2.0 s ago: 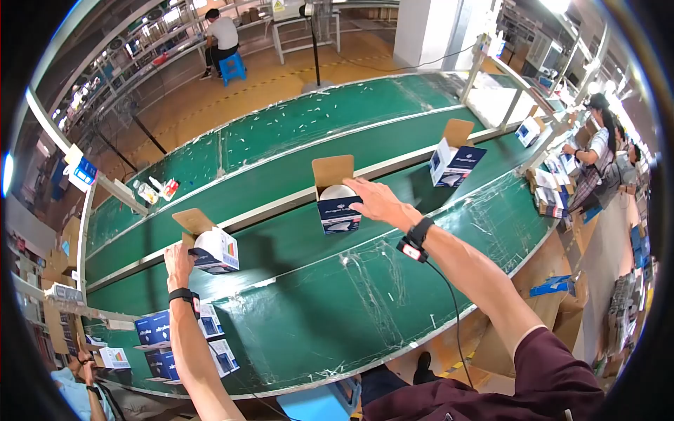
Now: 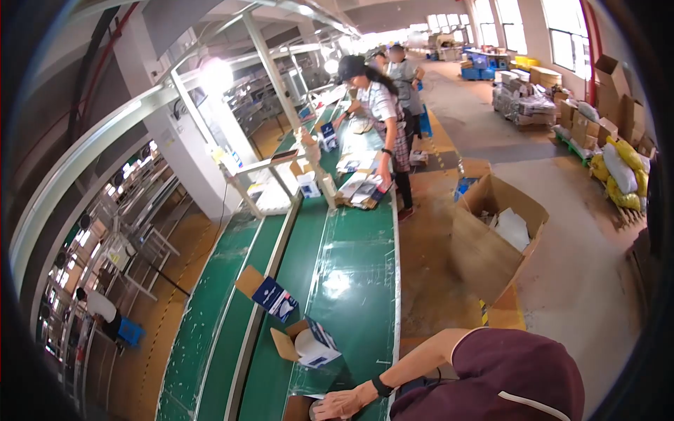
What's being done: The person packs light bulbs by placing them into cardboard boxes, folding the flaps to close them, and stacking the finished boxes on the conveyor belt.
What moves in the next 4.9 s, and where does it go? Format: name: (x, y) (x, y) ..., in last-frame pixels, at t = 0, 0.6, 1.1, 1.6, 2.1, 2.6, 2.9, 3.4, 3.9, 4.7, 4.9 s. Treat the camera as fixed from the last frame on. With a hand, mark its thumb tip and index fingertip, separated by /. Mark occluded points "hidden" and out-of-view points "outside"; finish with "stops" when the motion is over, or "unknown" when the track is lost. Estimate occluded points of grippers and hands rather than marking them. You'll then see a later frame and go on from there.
blue and white light bulb box: (307, 410) (331, 420) (331, 419) (333, 419) outside (329, 420) outside outside stops
left hand: outside/(329, 419) (337, 416)/(337, 412) (334, 417)/(334, 415) outside outside outside outside outside outside outside outside
right hand: (333, 420)/(322, 420) (343, 417)/(320, 415) (341, 417)/(317, 415) (319, 420)/(314, 418) outside/(340, 420) outside (330, 415)/(319, 401) outside/(306, 413) outside outside outside

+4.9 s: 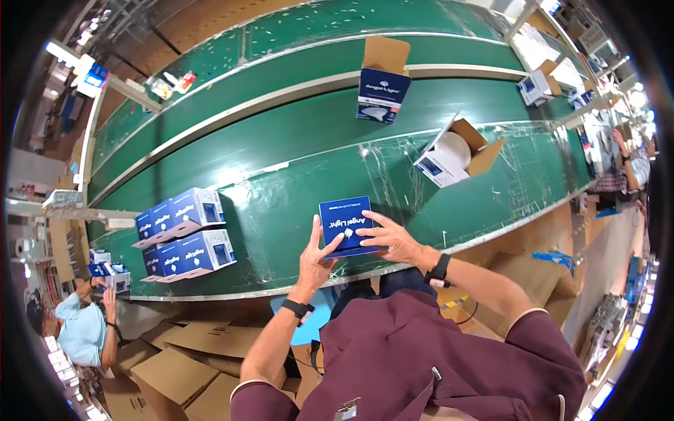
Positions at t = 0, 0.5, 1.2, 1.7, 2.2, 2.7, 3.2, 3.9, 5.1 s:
blue and white light bulb box: (348, 226) (310, 218) (255, 203) (233, 201) stops
blue and white light bulb box: (382, 95) (382, 95) (382, 95) (348, 99) (390, 209) (395, 242) (386, 240) (384, 245) (380, 222)
left hand: (340, 258)/(342, 234) (303, 243)/(301, 233) (270, 195)/(235, 188) (234, 193)/(204, 185) (355, 223)/(361, 184) (394, 235)/(391, 242) (385, 232)/(391, 229) (368, 229)/(370, 229) (378, 225)/(376, 224)
right hand: (373, 252)/(362, 244) (331, 233)/(331, 226) (282, 190)/(281, 173) (368, 100)/(362, 94) (387, 168)/(387, 166) (401, 250)/(399, 235) (398, 243)/(395, 223) (389, 257)/(403, 225) (385, 234)/(400, 205)

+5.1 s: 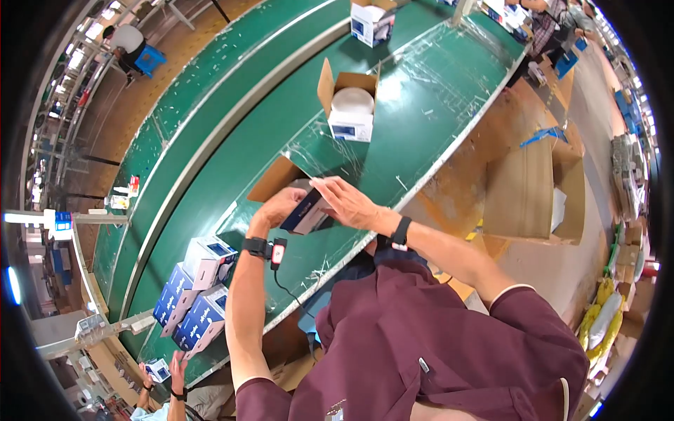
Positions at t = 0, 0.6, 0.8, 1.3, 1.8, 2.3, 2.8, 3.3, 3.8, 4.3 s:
blue and white light bulb box: (303, 205) (305, 204) (302, 204) (300, 205) (305, 219) (270, 220) (241, 261) (243, 246) (267, 227) (271, 219)
left hand: (315, 208)/(315, 208) (308, 205)/(307, 205) (306, 202)/(305, 202) (303, 216)/(303, 207) (290, 234)/(253, 206) (306, 233)/(296, 231) (297, 251)/(292, 253) (304, 249)/(296, 231) (308, 248)/(297, 226) (295, 259)/(279, 243)
right hand: (326, 212)/(313, 181) (315, 213)/(320, 186) (315, 214)/(318, 185) (315, 216)/(319, 183) (286, 210)/(290, 206) (301, 230)/(295, 221) (311, 200)/(299, 189) (296, 175)/(286, 172) (298, 238)/(279, 223) (305, 233)/(296, 232)

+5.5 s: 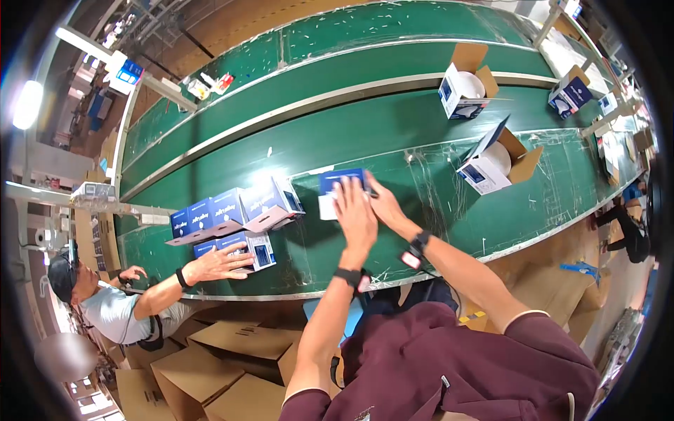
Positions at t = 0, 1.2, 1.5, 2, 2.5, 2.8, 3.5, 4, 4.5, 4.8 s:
blue and white light bulb box: (343, 194) (193, 284) (193, 284) (193, 284) (193, 284) hidden hidden hidden hidden hidden
blue and white light bulb box: (463, 93) (462, 94) (434, 110) (402, 201) (403, 207) (411, 210) (418, 223) (423, 230) (428, 236) (421, 231)
left hand: (368, 198)/(353, 178) (418, 180)/(403, 149) (398, 208)/(376, 183) (397, 231)/(351, 186) (398, 247)/(359, 185) (409, 232)/(377, 179) (419, 218)/(422, 225) (433, 237)/(436, 236) (406, 192)/(395, 142) (419, 257)/(420, 219)
right hand: (362, 192)/(366, 175) (457, 110)/(463, 86) (443, 104)/(440, 105) (456, 192)/(432, 182) (467, 188)/(455, 170) (416, 213)/(409, 196) (429, 231)/(431, 221) (433, 242)/(444, 211) (439, 230)/(435, 218) (417, 227)/(419, 222)

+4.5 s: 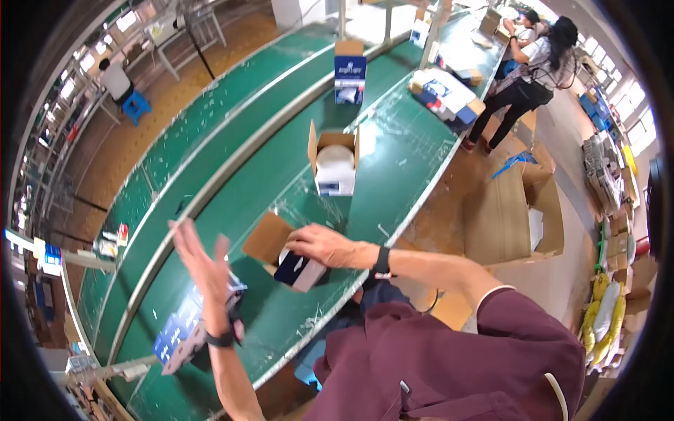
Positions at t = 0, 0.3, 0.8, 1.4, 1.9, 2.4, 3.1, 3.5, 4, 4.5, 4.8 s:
blue and white light bulb box: (299, 264) (307, 263) (310, 261) (285, 265) (290, 261) (280, 285) (281, 272) (285, 266) (297, 271) (275, 303) (239, 313)
left hand: (248, 248)/(217, 220) (317, 281)/(289, 256) (316, 283)/(309, 274) (300, 292)/(296, 289) (324, 288)/(311, 267) (323, 291)/(307, 274) (317, 292)/(300, 281) (300, 282)/(283, 282) (283, 257)/(263, 269) (300, 264)/(281, 253) (311, 279)/(268, 278)
right hand: (303, 254)/(290, 249) (295, 262)/(295, 257) (317, 271)/(321, 269) (319, 239)/(309, 223) (297, 242)/(287, 227) (315, 280)/(293, 278) (335, 277)/(318, 274) (302, 266)/(288, 238) (304, 262)/(299, 239) (240, 302)/(216, 287) (217, 326)/(194, 316)

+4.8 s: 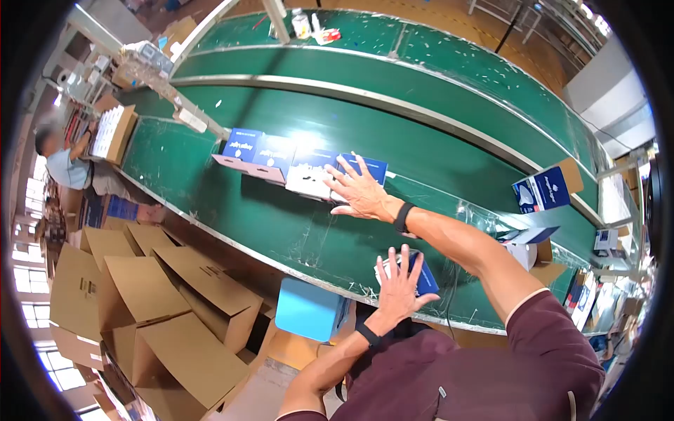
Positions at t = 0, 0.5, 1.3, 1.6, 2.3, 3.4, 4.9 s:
blue and white light bulb box: (364, 177) (364, 177) (364, 177) (364, 185) (240, 203) (271, 220) (271, 220)
blue and white light bulb box: (411, 276) (314, 263) (222, 186) (228, 178) (213, 196) (234, 215) (234, 215)
blue and white light bulb box: (541, 191) (541, 191) (541, 191) (541, 191) (541, 191) (412, 254) (411, 243)
left hand: (437, 296)/(421, 253) (346, 285)/(314, 249) (242, 194)/(214, 167) (242, 186)/(217, 158) (216, 187)/(203, 179) (440, 325)/(467, 276) (435, 276)/(442, 281)
right hand: (331, 212)/(324, 177) (298, 208)/(291, 173) (282, 150)/(280, 112) (362, 220)/(364, 179) (243, 234)/(245, 200) (500, 260)/(495, 252) (448, 292)/(465, 279)

